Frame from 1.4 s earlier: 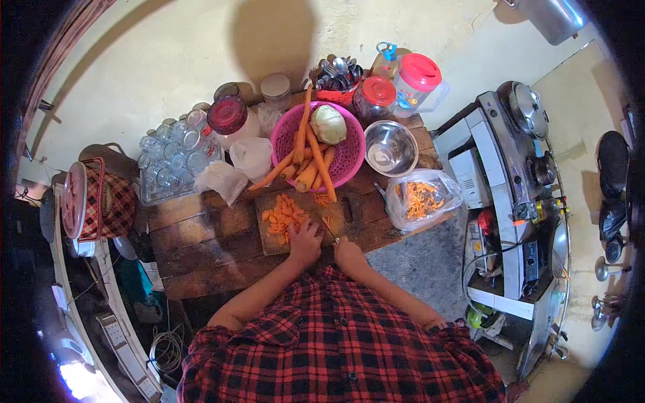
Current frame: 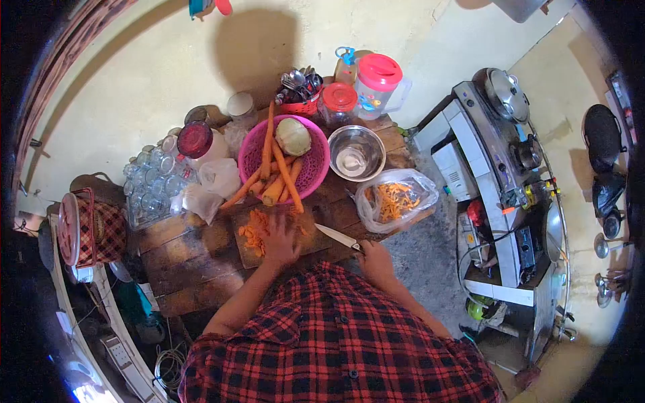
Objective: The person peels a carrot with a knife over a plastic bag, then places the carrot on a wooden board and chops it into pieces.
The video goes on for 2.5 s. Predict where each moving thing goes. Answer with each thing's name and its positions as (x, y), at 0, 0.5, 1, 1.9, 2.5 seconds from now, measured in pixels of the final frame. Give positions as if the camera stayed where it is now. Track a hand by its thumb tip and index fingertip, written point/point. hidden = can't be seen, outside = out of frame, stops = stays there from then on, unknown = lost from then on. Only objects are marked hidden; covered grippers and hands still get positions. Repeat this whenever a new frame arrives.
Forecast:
kitchen knife: (340, 238) (350, 240) (356, 241) (325, 238) (306, 233)
left hand: (298, 244)/(295, 220) (300, 233)/(304, 225) (295, 225)/(299, 218) (274, 240)/(271, 231) (271, 239)/(269, 234)
right hand: (359, 254)/(363, 246) (368, 257)/(369, 246) (372, 259)/(374, 250) (325, 240)/(330, 238) (329, 237)/(328, 230)

